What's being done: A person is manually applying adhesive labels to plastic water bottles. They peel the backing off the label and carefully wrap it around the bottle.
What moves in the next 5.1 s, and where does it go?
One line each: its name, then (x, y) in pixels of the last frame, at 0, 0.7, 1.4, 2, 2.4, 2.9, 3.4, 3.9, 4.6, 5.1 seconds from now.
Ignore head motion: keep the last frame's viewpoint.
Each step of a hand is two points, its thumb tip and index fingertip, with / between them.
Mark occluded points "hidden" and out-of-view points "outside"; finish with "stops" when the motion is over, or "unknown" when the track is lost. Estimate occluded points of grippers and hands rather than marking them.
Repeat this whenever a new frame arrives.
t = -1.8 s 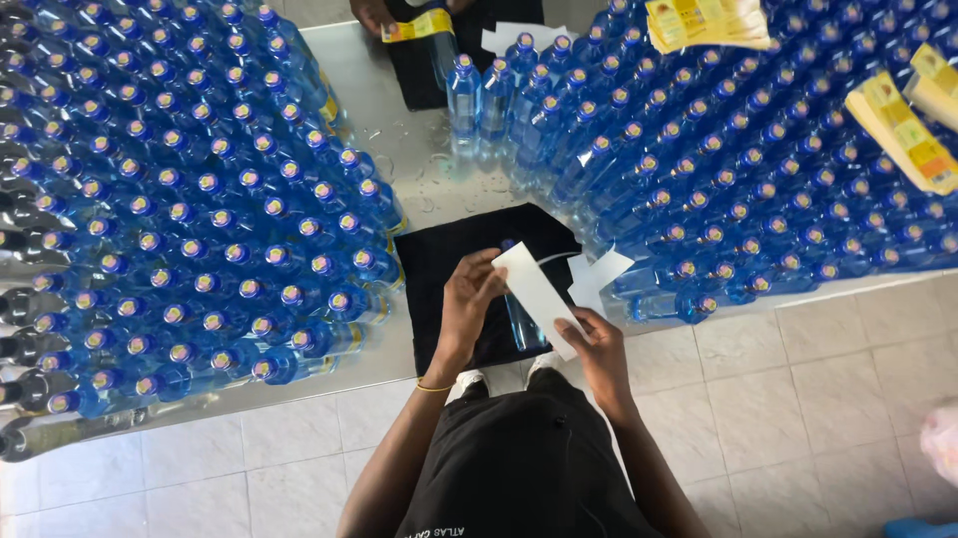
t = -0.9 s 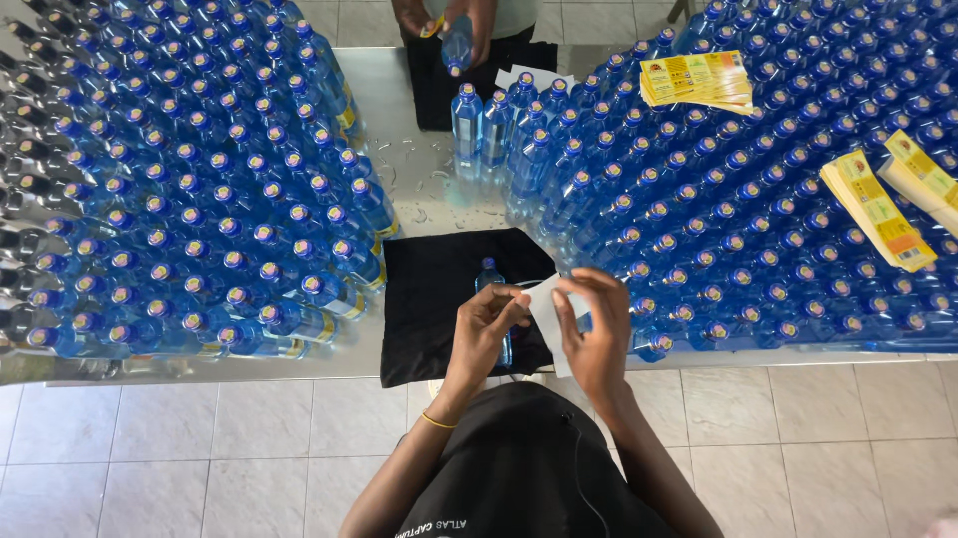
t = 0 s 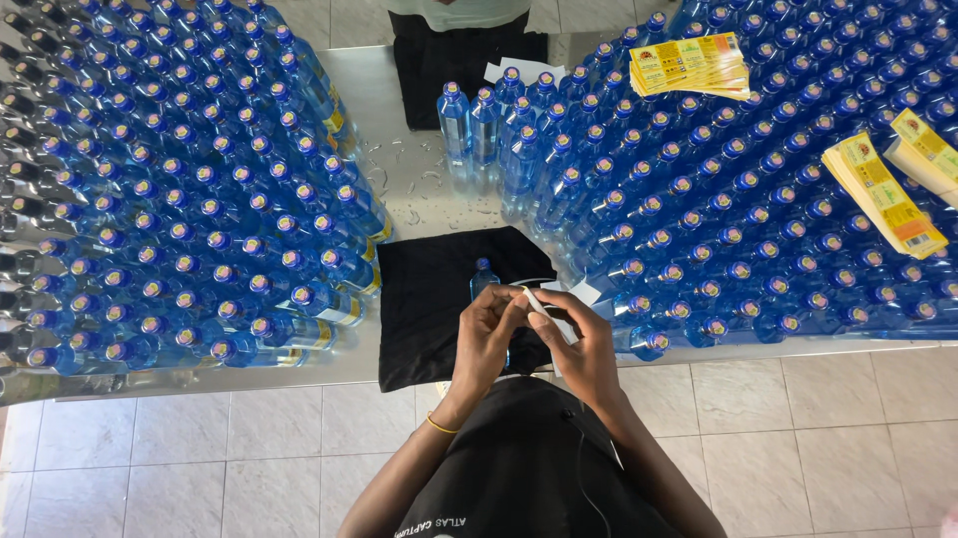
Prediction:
yellow adhesive label: (536, 305) (542, 311) (529, 301) (548, 343) (540, 320) (554, 335) (561, 328) (699, 364) (485, 331) (506, 361)
white label backing strip: (536, 305) (542, 312) (529, 302) (548, 343) (540, 322) (552, 337) (553, 328) (553, 302) (545, 285) (545, 285)
left hand: (522, 308)/(527, 304) (539, 316)/(545, 317) (474, 298)/(482, 303) (535, 327)/(535, 322) (481, 336)/(511, 334) (549, 330)/(548, 313) (532, 296)/(545, 304) (542, 255)/(540, 242) (470, 335)/(479, 333) (508, 367)/(504, 357)
right hand: (533, 323)/(533, 302) (543, 318)/(543, 319) (584, 338)/(575, 348) (550, 324)/(543, 317) (581, 312)/(569, 309) (566, 330)/(555, 318) (594, 338)/(585, 326) (730, 382)/(718, 380) (543, 368)/(534, 353) (510, 361)/(509, 344)

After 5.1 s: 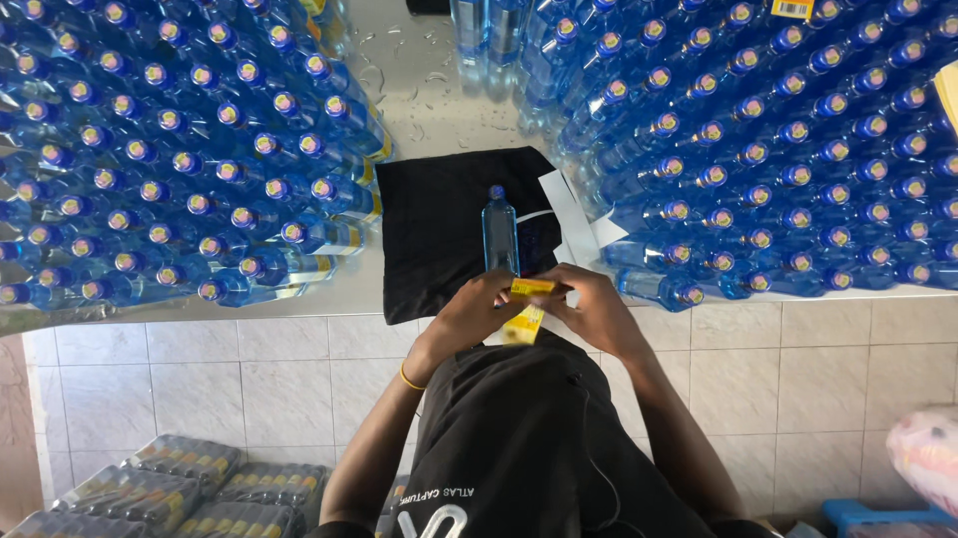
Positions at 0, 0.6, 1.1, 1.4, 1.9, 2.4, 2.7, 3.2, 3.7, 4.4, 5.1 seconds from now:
blue plastic water bottle: (500, 244) (500, 244) (500, 244) (500, 244) (500, 244) (500, 244) (500, 244) (466, 266) (503, 286) (487, 242) (543, 244)
yellow adhesive label: (527, 306) (510, 280) (507, 282) (505, 282) (504, 283) (506, 282) (502, 279) (499, 330) (542, 327) (529, 292) (510, 301)
left hand: (528, 313)/(523, 300) (496, 303)/(499, 305) (497, 292)/(495, 305) (494, 291)/(492, 303) (493, 292)/(489, 302) (497, 290)/(492, 300) (496, 289)/(494, 300) (432, 298)/(409, 255) (507, 283)/(487, 188) (474, 209)/(433, 167) (499, 284)/(502, 231)
right hand: (533, 310)/(532, 290) (533, 281)/(538, 275) (529, 283)/(537, 282) (525, 284)/(533, 285) (525, 285)/(534, 285) (521, 285)/(532, 283) (493, 300)/(543, 275) (522, 352)/(533, 278) (555, 278)/(566, 208) (520, 323)/(561, 259) (564, 239)/(514, 242)

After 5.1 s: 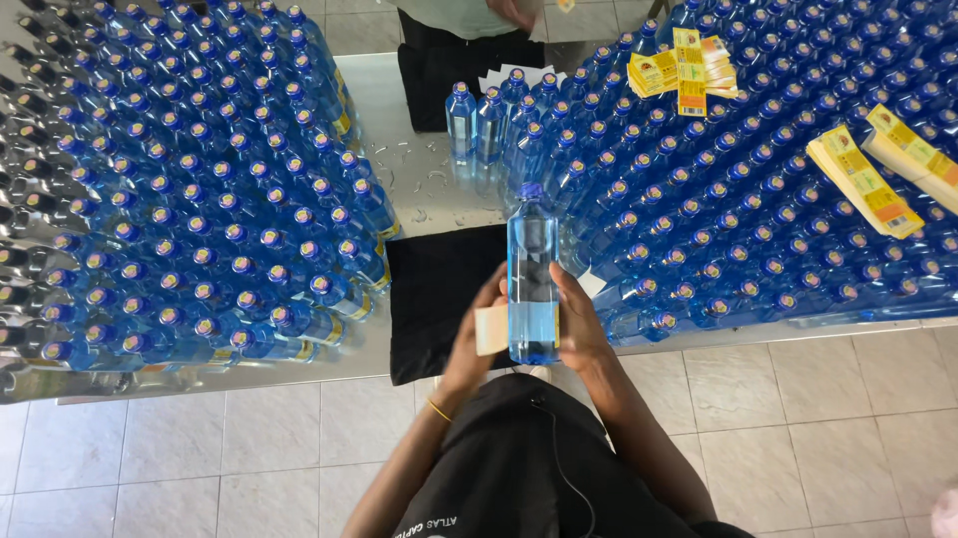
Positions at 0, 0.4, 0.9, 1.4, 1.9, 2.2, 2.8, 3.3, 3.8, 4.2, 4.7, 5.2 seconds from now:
blue plastic water bottle: (533, 278) (540, 261) (536, 258) (368, 332) (339, 325) stops
yellow adhesive label: (509, 327) (533, 314) (520, 305) (366, 339) hidden hidden hidden hidden hidden hidden hidden hidden
blue plastic water bottle: hidden hidden hidden hidden hidden hidden (609, 176) (515, 287) (491, 271) stops
yellow adhesive label: hidden hidden hidden hidden hidden (883, 173) (876, 163) (776, 199) (512, 296) (502, 322) (501, 310) (526, 304)
white label backing strip: hidden hidden hidden hidden hidden hidden hidden (768, 205) (511, 300) (504, 327) (504, 314) (526, 310)
left hand: (499, 307)/(498, 270) (535, 310)/(511, 267) (518, 334)/(501, 287) (398, 374)/(349, 354) (376, 354)/(353, 367) (523, 265)/(510, 243) (586, 209)/(555, 173) (496, 294)/(471, 274) (459, 282)/(480, 279) (487, 306)/(488, 300) (507, 314)/(510, 299) (525, 320)/(529, 307)
right hand: (549, 270)/(508, 281) (543, 269)/(541, 247) (535, 264)/(538, 242) (347, 368)/(372, 326) (514, 290)/(514, 274) (809, 245)/(810, 235) (886, 206)/(885, 199) (769, 249)/(784, 250) (529, 320)/(530, 308) (513, 302)/(508, 298) (521, 311)/(517, 310) (523, 314)/(525, 312)

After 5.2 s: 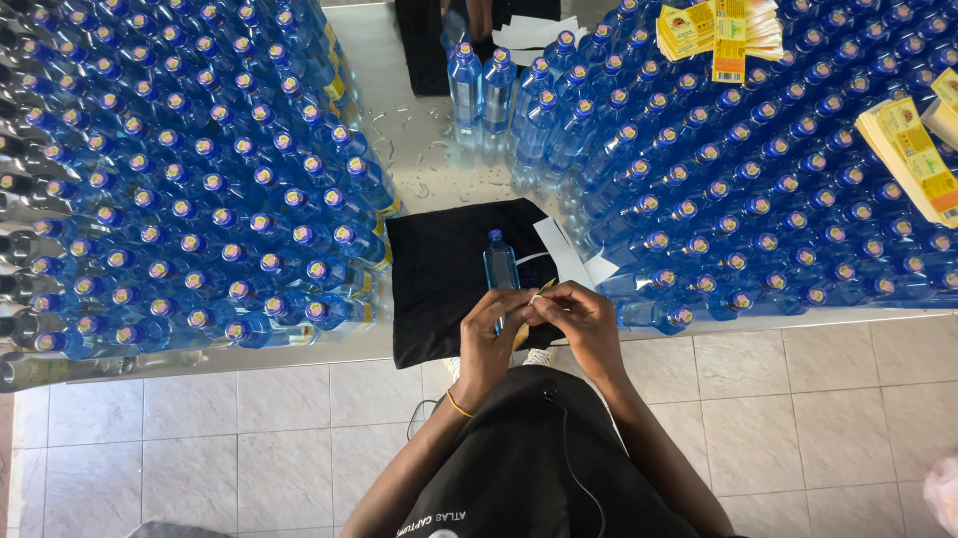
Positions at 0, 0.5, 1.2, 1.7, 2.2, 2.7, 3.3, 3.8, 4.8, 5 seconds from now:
yellow adhesive label: (533, 306) (533, 312) (530, 296) (540, 294) (541, 299) (531, 294) (542, 298) (523, 306) (508, 307) (528, 330)
white label backing strip: (533, 306) (535, 311) (532, 297) (535, 292) (536, 296) (534, 295) (542, 298) (524, 305) (511, 307) (526, 312)
left hand: (532, 317)/(537, 303) (529, 311)/(530, 300) (527, 297)/(528, 287) (524, 298)/(531, 294) (524, 306)/(528, 300) (519, 304)/(526, 306) (539, 329)/(524, 286) (504, 323)/(504, 312) (509, 318)/(511, 315) (511, 316)/(512, 314)
right hand: (530, 311)/(532, 308) (538, 305)/(534, 305) (538, 297)/(536, 294) (532, 303)/(529, 301) (532, 309)/(529, 308) (546, 301)/(540, 298) (557, 290)/(554, 289) (522, 336)/(524, 303) (512, 328)/(507, 307) (536, 311)/(525, 310)

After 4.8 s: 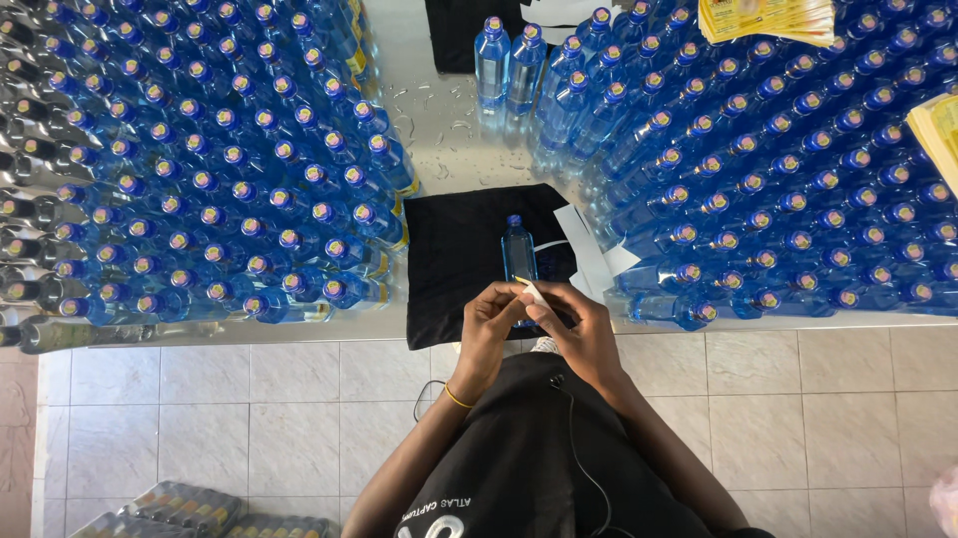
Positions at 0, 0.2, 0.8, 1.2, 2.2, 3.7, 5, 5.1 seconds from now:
yellow adhesive label: (531, 293) (551, 317) (529, 310) (541, 293) (687, 316) (532, 301) stops
white label backing strip: (531, 293) (546, 299) (529, 310) (540, 293) (578, 258) (598, 249) stops
left hand: (530, 304)/(532, 301) (533, 302)/(533, 300) (526, 287)/(526, 277) (499, 300)/(512, 294) (544, 219)/(552, 229) (518, 319)/(513, 320) (514, 312)/(508, 318) (514, 312)/(508, 318)
right hand: (533, 314)/(528, 293) (557, 298)/(546, 297) (593, 289)/(587, 270) (585, 283)/(575, 280) (742, 354)/(739, 344) (554, 332)/(550, 315) (545, 312)/(551, 312) (545, 312)/(550, 312)

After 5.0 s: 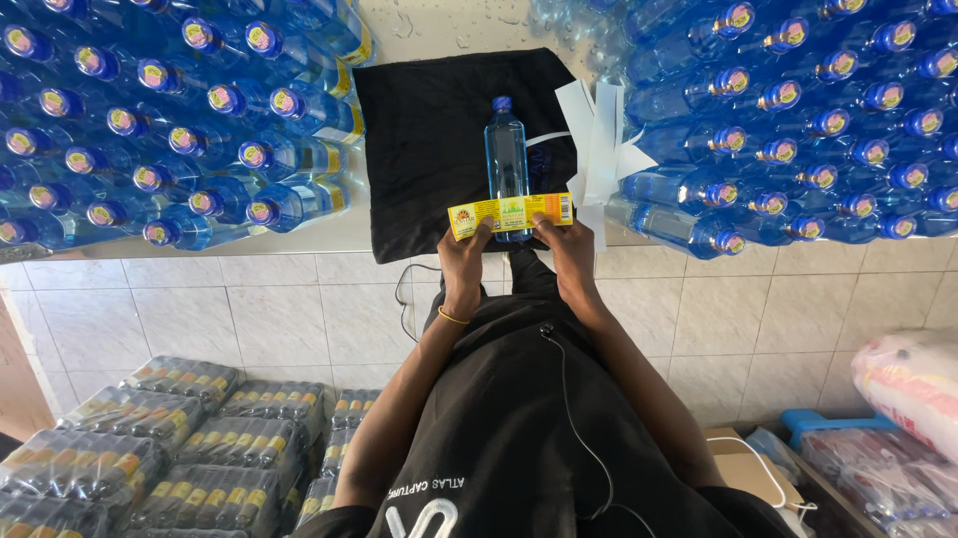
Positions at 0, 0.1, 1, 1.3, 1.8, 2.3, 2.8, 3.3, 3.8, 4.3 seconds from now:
blue plastic water bottle: (507, 169) (507, 169) (476, 205) (492, 218) (471, 193) (538, 182) (535, 169) (532, 162) (403, 19) outside
yellow adhesive label: (510, 214) (510, 214) (515, 280) (537, 279) (525, 235) (533, 249) (519, 251) (497, 222) (370, 48) outside
left hand: (495, 225)/(487, 230) (495, 224)/(487, 230) (428, 254)/(433, 174) (493, 217)/(490, 131) (466, 157)/(435, 133) (457, 197)/(478, 124) (522, 246)/(488, 171) (512, 280)/(474, 204) (427, 234)/(410, 196) (415, 259)/(412, 231)
right hand: (532, 222)/(539, 219) (532, 222)/(538, 219) (562, 286)/(541, 228) (574, 228)/(577, 181) (511, 261)/(547, 197) (586, 199)/(519, 193) (545, 208)/(539, 162) (516, 195)/(534, 149) (363, 52)/outside (345, 4)/outside

